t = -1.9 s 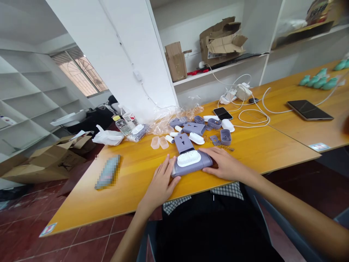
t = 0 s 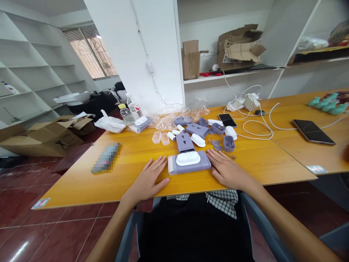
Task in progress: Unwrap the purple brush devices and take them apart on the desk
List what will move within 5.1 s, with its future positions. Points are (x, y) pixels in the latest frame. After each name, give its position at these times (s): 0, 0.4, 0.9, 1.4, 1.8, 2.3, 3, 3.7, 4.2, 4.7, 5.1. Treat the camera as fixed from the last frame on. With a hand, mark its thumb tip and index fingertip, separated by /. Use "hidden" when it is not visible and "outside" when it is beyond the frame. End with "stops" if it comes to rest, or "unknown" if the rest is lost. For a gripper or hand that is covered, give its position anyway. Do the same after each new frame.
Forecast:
purple brush device body with white brush: (189, 162) (189, 162) (189, 162) (189, 162) (189, 162) (198, 171) (199, 174) (198, 174) (201, 170) (200, 169) (199, 167)
clear plastic cap: (171, 164) (171, 164) (171, 164) (171, 164) (171, 164) (179, 172) (179, 178) (178, 178) (164, 175) (158, 165) (154, 153)
small white roller: (172, 164) (172, 164) (172, 164) (172, 164) (172, 164) (179, 172) (179, 177) (179, 177) (181, 171) (180, 171) (180, 169)
purple end cap: (206, 160) (206, 160) (206, 160) (206, 160) (206, 160) (217, 169) (219, 171) (218, 171) (221, 169) (219, 168) (218, 167)
left hand: (169, 179)/(170, 161) (169, 180)/(170, 161) (169, 180)/(170, 161) (169, 180)/(170, 162) (170, 179)/(163, 153) (184, 185)/(182, 160) (186, 194)/(185, 167) (183, 192)/(182, 167) (167, 184)/(169, 164) (162, 172)/(161, 155) (157, 162)/(153, 145)
right hand: (212, 168)/(205, 155) (212, 168)/(205, 155) (212, 168)/(204, 155) (212, 169)/(204, 155) (213, 168)/(205, 152) (209, 183)/(203, 157) (212, 186)/(203, 163) (211, 186)/(204, 162) (213, 182)/(205, 159) (212, 181)/(204, 158) (210, 177)/(205, 155)

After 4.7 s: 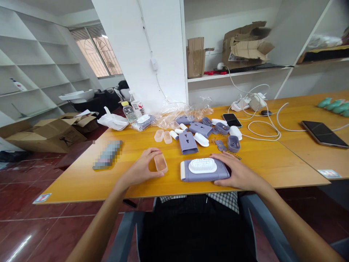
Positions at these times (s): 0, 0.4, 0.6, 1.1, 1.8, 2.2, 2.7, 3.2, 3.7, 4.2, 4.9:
purple brush device body with white brush: (203, 169) (203, 167) (202, 163) (201, 157) (199, 159) (199, 159) (199, 159) (199, 159) (209, 170) (209, 169) (208, 172)
clear plastic cap: (160, 163) (156, 151) stops
small white roller: (183, 170) (182, 168) (183, 162) (184, 157) (180, 159) (180, 159) (180, 159) (180, 159) (188, 174) (189, 173) (188, 176)
purple end cap: (224, 169) (222, 167) (221, 164) (219, 157) (216, 158) (216, 158) (216, 158) (216, 158) (228, 168) stops
left hand: (163, 171)/(163, 153) (159, 160)/(155, 143) (155, 162)/(152, 151) (173, 175)/(178, 167) (174, 176)/(175, 158) (175, 176)/(176, 163) (176, 176)/(178, 162) (180, 176)/(181, 155) (193, 183)/(193, 168) (188, 180)/(193, 166) (187, 186)/(191, 169)
right hand: (215, 182)/(208, 158) (214, 178)/(208, 155) (212, 173)/(210, 151) (212, 164)/(212, 145) (220, 170)/(218, 147) (221, 169)/(216, 154) (222, 167)/(215, 152) (220, 171)/(215, 153) (216, 181)/(212, 151) (215, 180)/(209, 158) (216, 184)/(209, 160)

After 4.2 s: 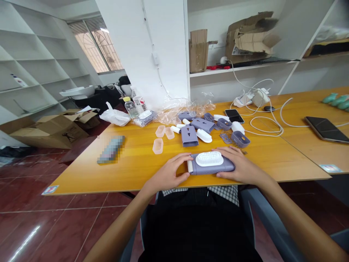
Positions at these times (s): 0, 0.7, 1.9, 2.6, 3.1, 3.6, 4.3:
left hand: (189, 174)/(195, 160) (189, 179)/(193, 163) (189, 174)/(194, 160) (192, 177)/(191, 164) (188, 176)/(194, 163) (191, 181)/(195, 168) (191, 182)/(195, 168)

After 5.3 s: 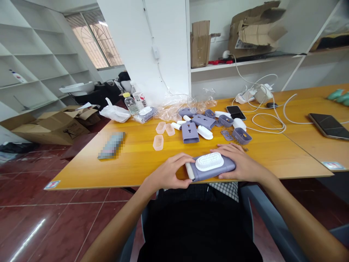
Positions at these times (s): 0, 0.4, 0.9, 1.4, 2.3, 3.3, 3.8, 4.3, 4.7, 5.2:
purple brush device body with white brush: (210, 166) (211, 164) (210, 164) (209, 162) (209, 159) (202, 150) stops
small white roller: (190, 171) (191, 169) (191, 170) (188, 168) (173, 143) (165, 141) stops
purple end cap: (230, 163) (231, 162) (230, 162) (229, 160) (228, 159) (219, 149) stops
left hand: (189, 181)/(196, 164) (189, 179)/(200, 157) (189, 178)/(200, 157) (183, 176)/(195, 161) (170, 148)/(177, 144) (177, 162)/(179, 147) (178, 162)/(180, 150) (178, 162)/(180, 150) (178, 162)/(180, 150) (177, 162)/(182, 153)
right hand: (217, 177)/(209, 153) (217, 176)/(211, 152) (217, 176)/(210, 152) (216, 175)/(210, 151) (215, 170)/(211, 148) (213, 162)/(214, 139) (224, 157)/(217, 144) stops

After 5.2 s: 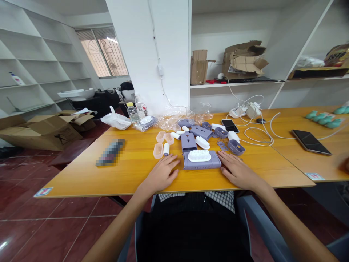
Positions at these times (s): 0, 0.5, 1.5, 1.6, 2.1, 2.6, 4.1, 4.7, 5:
purple end cap: (216, 159) (216, 159) (215, 159) (215, 160) (212, 163) (213, 163) (210, 163) (215, 165) (214, 165)
left hand: (177, 170)/(181, 162) (177, 171)/(184, 164) (178, 171)/(184, 164) (177, 171)/(182, 165) (178, 175)/(179, 165) (182, 176)/(180, 171) (181, 172)/(181, 166) (184, 177)/(182, 173) (184, 176)/(183, 168)
right hand: (221, 167)/(214, 154) (222, 167)/(214, 151) (222, 167)/(213, 152) (222, 167)/(213, 153) (222, 168)/(211, 155) (221, 169)/(210, 156) (221, 169)/(210, 156) (212, 173)/(208, 155) (212, 173)/(208, 156)

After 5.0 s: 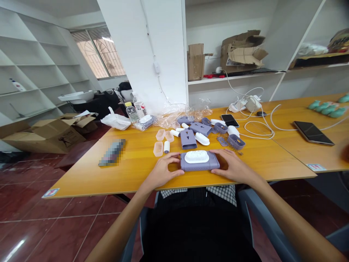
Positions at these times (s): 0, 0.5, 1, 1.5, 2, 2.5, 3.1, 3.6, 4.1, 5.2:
purple brush device body with white brush: (197, 160) (199, 161) (198, 161) (196, 165) (194, 163) (194, 163) (190, 159) (188, 156) (186, 153) (189, 147)
purple end cap: (214, 161) (216, 162) (216, 162) (215, 165) (215, 166) (215, 167) (228, 156) (236, 152) (231, 157) (232, 150)
metal spring: hidden hidden hidden hidden hidden hidden (213, 157) (217, 149) (213, 150) (213, 150)
left hand: (184, 172)/(183, 165) (185, 174)/(185, 166) (188, 177)/(188, 168) (186, 179)/(186, 172) (183, 176)/(184, 172) (184, 174)/(184, 171) (181, 172)/(178, 169) (178, 167)/(172, 161) (177, 162)/(174, 161) (181, 167)/(179, 155)
right hand: (212, 169)/(208, 152) (213, 169)/(210, 155) (213, 171)/(209, 156) (214, 175)/(208, 159) (215, 172)/(210, 160) (214, 171)/(207, 163) (229, 160)/(225, 152) (237, 158)/(228, 148) (224, 163)/(220, 150) (204, 170)/(201, 158)

